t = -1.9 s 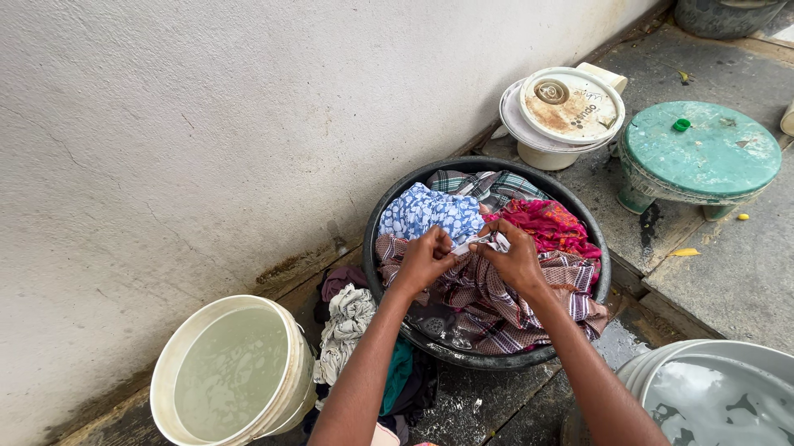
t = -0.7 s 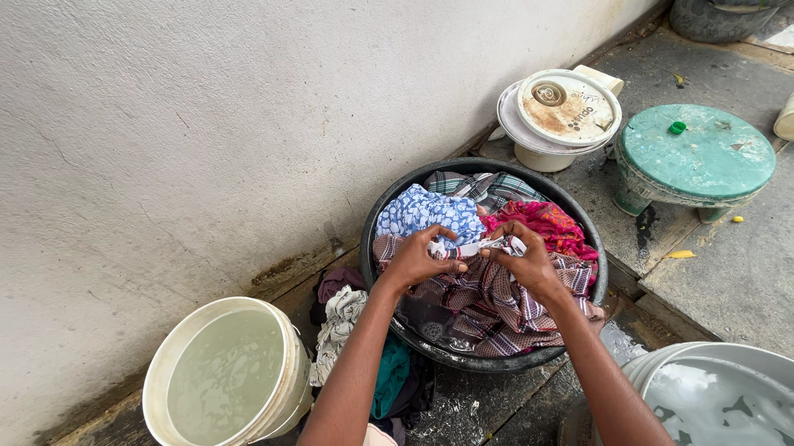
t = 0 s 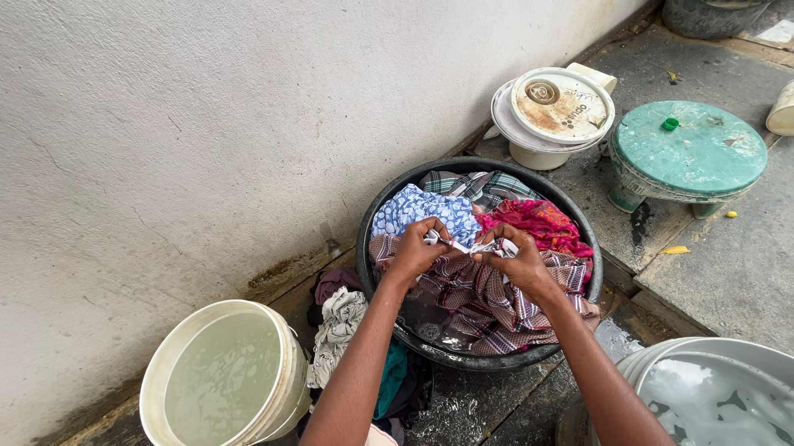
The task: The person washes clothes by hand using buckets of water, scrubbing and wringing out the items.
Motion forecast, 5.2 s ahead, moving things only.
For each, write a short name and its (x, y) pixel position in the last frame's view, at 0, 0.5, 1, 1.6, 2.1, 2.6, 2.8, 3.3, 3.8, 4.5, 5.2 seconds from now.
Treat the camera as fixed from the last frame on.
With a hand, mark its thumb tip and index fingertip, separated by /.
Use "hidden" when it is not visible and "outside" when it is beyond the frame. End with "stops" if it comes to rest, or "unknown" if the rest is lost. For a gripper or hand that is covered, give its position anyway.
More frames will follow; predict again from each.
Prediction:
left hand: (455, 246)/(449, 240) (463, 247)/(465, 241) (462, 250)/(457, 237) (453, 241)/(447, 239) (466, 252)/(467, 247) (435, 248)/(440, 240) (415, 240)/(421, 232) (418, 224)/(418, 218) (450, 265)/(470, 259) (465, 254)/(461, 247) (446, 295)/(431, 229)
right hand: (474, 261)/(483, 246) (467, 264)/(476, 250) (470, 258)/(480, 246) (470, 266)/(477, 249) (468, 268)/(479, 245) (468, 262)/(478, 247) (471, 261)/(481, 247) (461, 273)/(456, 246) (477, 262)/(480, 236) (469, 278)/(472, 240) (464, 213)/(468, 203)

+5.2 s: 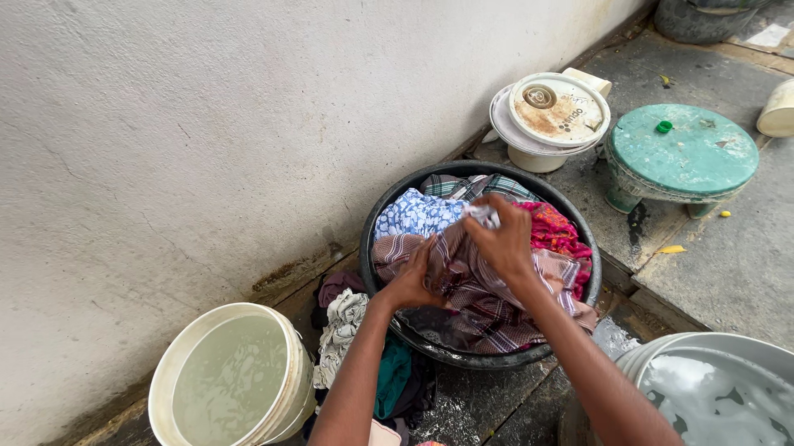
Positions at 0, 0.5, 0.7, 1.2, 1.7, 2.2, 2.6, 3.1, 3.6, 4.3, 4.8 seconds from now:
maroon plaid cloth with white border: (479, 281) (477, 195) (468, 258) (464, 285) (454, 297) (435, 290) (443, 273) (436, 302) (441, 305) (431, 295) (457, 227)
left hand: (451, 297)/(437, 232) (483, 212)/(396, 156) (468, 269)/(430, 209) (493, 349)/(471, 300) (452, 340)/(448, 311) (436, 328)/(441, 303) (425, 276)/(442, 249) (417, 314)/(436, 289) (424, 290)/(421, 289) (427, 299)/(423, 286) (418, 285)/(377, 249)
right hand: (471, 216)/(474, 206) (517, 78)/(527, 78) (492, 182)/(501, 184) (489, 265)/(493, 254) (465, 324)/(465, 304) (460, 314)/(458, 305) (463, 297)/(467, 282) (472, 318)/(461, 302) (451, 306)/(452, 295) (448, 311)/(448, 298) (447, 132)/(452, 128)

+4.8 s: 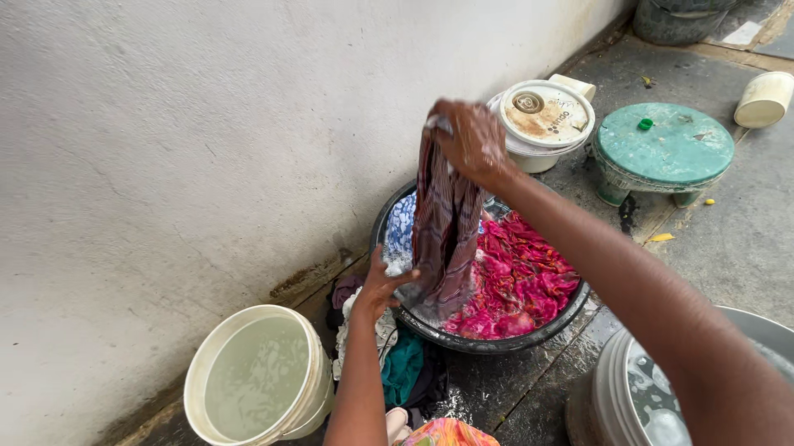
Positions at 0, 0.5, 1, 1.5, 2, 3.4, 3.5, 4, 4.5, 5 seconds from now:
maroon plaid cloth with white border: (447, 217) (417, 180) (430, 270) (416, 179) (476, 141) (480, 166) (491, 149) (432, 217) (484, 226) (484, 214)
left hand: (416, 276)/(375, 246) (451, 259)/(379, 213) (451, 296)/(392, 254) (476, 237)/(396, 203) (403, 192)/(385, 176) (386, 161)/(394, 167) (374, 189)/(413, 216) (408, 217)/(439, 221) (406, 182)/(407, 162) (446, 222)/(448, 216)
right hand: (429, 129)/(434, 125) (363, 39)/(363, 23) (404, 222)/(403, 212) (341, 23)/(358, 13) outside/(616, 19) (487, 132)/(464, 131) (499, 119)/(481, 119) (489, 200)/(456, 198) (507, 280)/(511, 257) (533, 195)/(528, 177)

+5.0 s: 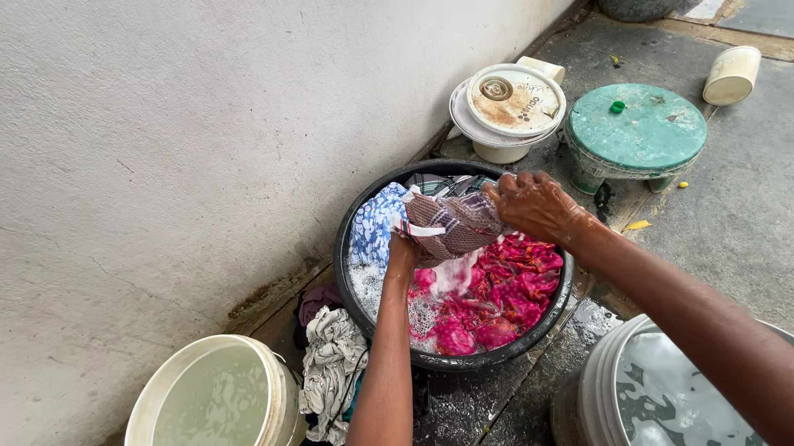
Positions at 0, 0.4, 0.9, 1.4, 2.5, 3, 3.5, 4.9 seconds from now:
maroon plaid cloth with white border: (453, 223) (440, 214) (416, 226) (468, 229) outside (746, 419) outside (698, 427)
left hand: (415, 231)/(417, 224) (408, 222)/(423, 216) (398, 242)/(420, 233) (431, 274)/(442, 266) (533, 240)/(593, 204) (741, 425)/(750, 348) outside/(696, 367) (623, 399)/(658, 370)
right hand: (501, 204)/(496, 185) (479, 229)/(482, 175) (447, 212)/(450, 186) (484, 229)/(493, 168) outside outside/(791, 375) outside/(766, 437) outside/(728, 404)

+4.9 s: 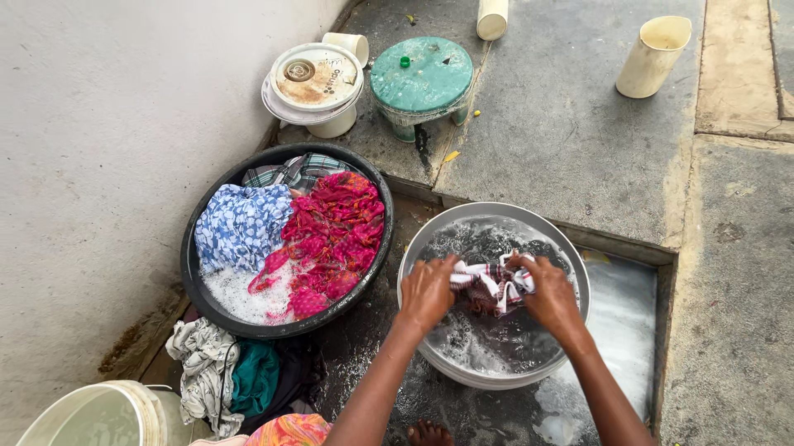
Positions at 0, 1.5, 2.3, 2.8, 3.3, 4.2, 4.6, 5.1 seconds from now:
maroon plaid cloth with white border: (491, 286) (482, 276) (490, 257) (471, 269) (495, 268) (476, 274) (482, 279) (468, 282)
left hand: (437, 287)/(456, 256) (447, 287)/(447, 259) (438, 254)/(424, 241) (432, 256)/(416, 249) (483, 278)/(467, 239) (444, 250)/(434, 246) (481, 291)/(460, 238) (450, 247)/(433, 241)
right hand: (524, 291)/(508, 262) (496, 257)/(502, 262) (534, 238)/(549, 228) (498, 279)/(519, 253) (523, 266)/(523, 227) (498, 268)/(511, 263) (504, 257)/(499, 256) (492, 336)/(504, 279)

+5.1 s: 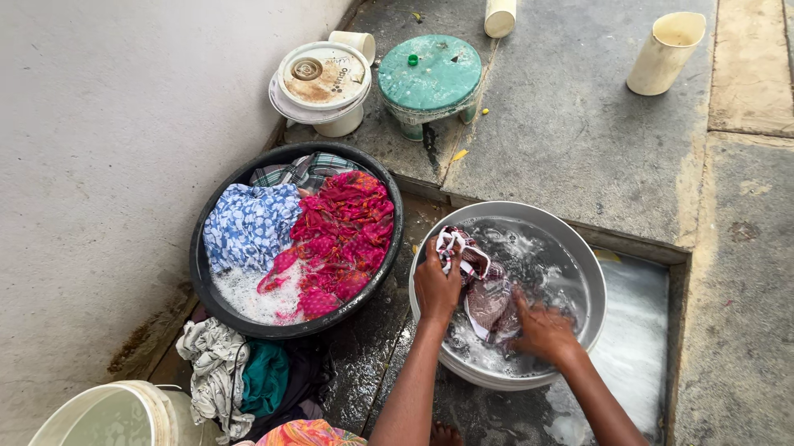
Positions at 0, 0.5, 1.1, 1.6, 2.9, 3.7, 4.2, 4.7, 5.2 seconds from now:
maroon plaid cloth with white border: (478, 282) (469, 280) (501, 278) (445, 265) (490, 294) (486, 290) (485, 262) (481, 284) (479, 283)
left hand: (459, 248)/(442, 242) (439, 246)/(433, 241) (417, 248)/(405, 234) (396, 251)/(395, 242) (484, 304)/(481, 283) (467, 314)/(469, 279) (466, 281)/(466, 255) (455, 294)/(461, 271) (453, 278)/(456, 253)
right hand: (502, 337)/(513, 279) (526, 311)/(521, 313) (621, 269)/(617, 262) (481, 265)/(478, 243) (498, 281)/(506, 251) (503, 306)/(497, 262) (502, 260)/(500, 245) (486, 274)/(490, 255) (485, 261)/(492, 243)

